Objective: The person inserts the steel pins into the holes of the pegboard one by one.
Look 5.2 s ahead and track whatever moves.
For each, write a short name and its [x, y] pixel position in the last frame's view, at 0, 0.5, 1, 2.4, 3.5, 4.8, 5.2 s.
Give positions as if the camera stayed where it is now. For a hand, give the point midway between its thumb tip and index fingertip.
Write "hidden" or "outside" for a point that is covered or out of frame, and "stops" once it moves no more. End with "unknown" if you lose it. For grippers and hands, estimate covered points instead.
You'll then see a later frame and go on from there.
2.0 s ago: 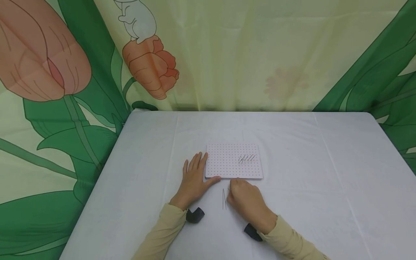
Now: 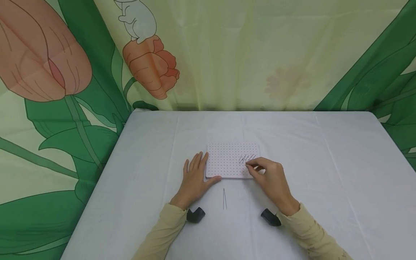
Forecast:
right hand: [251, 167] [254, 162] [252, 162] [253, 165] [233, 188] [229, 192] [231, 193]

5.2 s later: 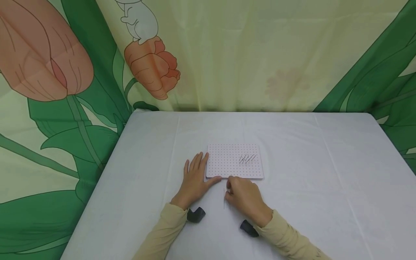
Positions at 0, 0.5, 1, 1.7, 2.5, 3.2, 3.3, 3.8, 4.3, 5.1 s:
thin steel pin: [229, 194] [230, 192] [229, 193] [231, 188] [241, 178] [251, 167] [253, 165] [254, 161] stops
right hand: [231, 193] [238, 194] [239, 194] [235, 189] [244, 181] [255, 167] [256, 166] [258, 161] stops

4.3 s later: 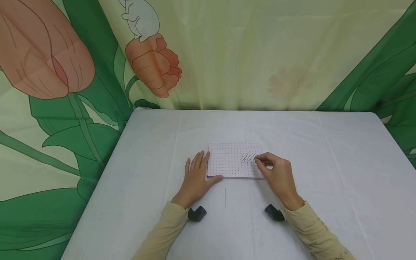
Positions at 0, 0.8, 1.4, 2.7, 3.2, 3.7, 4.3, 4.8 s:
thin steel pin: [225, 198] [225, 198] [225, 198] [225, 198] [225, 197] [226, 194] [227, 188] [232, 184]
right hand: [259, 161] [257, 160] [255, 168] [228, 196] [234, 196] [233, 195] [232, 189] [236, 186]

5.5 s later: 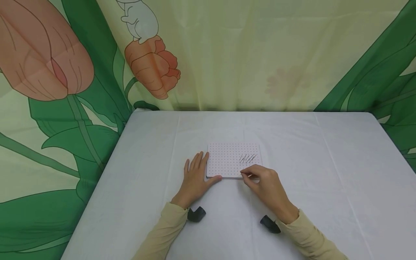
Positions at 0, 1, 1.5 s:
thin steel pin: [242, 173] [255, 162] [255, 161]
right hand: [246, 176] [261, 164] [260, 162]

